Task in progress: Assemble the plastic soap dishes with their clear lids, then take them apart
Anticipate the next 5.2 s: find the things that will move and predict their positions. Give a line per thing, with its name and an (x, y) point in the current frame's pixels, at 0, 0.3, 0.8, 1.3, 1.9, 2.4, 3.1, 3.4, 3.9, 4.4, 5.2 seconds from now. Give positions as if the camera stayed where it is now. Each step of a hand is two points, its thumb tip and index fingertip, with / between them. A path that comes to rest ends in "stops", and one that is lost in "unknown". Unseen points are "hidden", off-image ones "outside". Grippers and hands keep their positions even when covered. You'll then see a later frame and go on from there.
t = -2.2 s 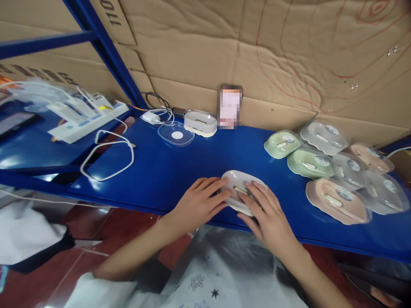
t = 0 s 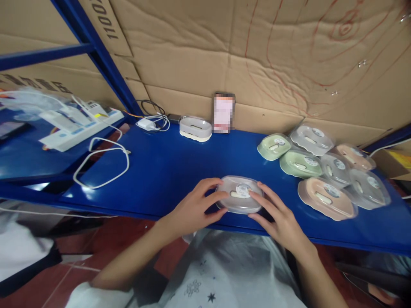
lavender soap dish with cream base: (240, 198) (298, 176) (332, 168) stops
clear lid with round sticker: (240, 192) (300, 170) (335, 163) stops
lavender slotted soap dish tray: (195, 126) (195, 126) (196, 127) (196, 134) (242, 174) (240, 182) (232, 171) (228, 167) (224, 157) (248, 176) (242, 181)
cream soap dish base: (195, 136) (195, 136) (199, 138) (198, 145) (241, 183) (238, 192) (205, 233) (242, 229) (246, 185) (249, 198) (242, 182)
left hand: (224, 208)/(229, 197) (221, 206)/(232, 190) (192, 134)/(196, 119) (194, 146)/(196, 142) (243, 175)/(238, 175) (245, 172)/(242, 172) (242, 183)/(243, 182) (233, 179)/(235, 179) (227, 167)/(231, 164) (242, 195)/(247, 192) (204, 140)/(208, 127)
right hand: (254, 213)/(252, 192) (307, 196)/(319, 176) (335, 184)/(357, 162) (262, 201)/(256, 187) (254, 207)/(262, 184) (263, 204)/(262, 193) (216, 240)/(207, 235) (259, 215)/(244, 206) (261, 201)/(260, 182) (265, 199)/(263, 183) (260, 203)/(254, 187)

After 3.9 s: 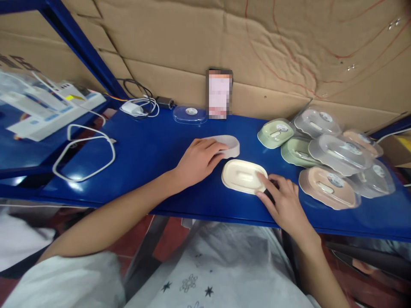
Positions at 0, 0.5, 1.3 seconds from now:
lavender slotted soap dish tray: (220, 146) (246, 167) (239, 172)
cream soap dish base: (244, 176) (247, 190) (239, 173)
left hand: (223, 157)/(228, 154) (239, 188)/(244, 184) (197, 128)/(202, 112)
right hand: (260, 192)/(259, 172) (264, 191)/(262, 175) (259, 194)/(253, 178)

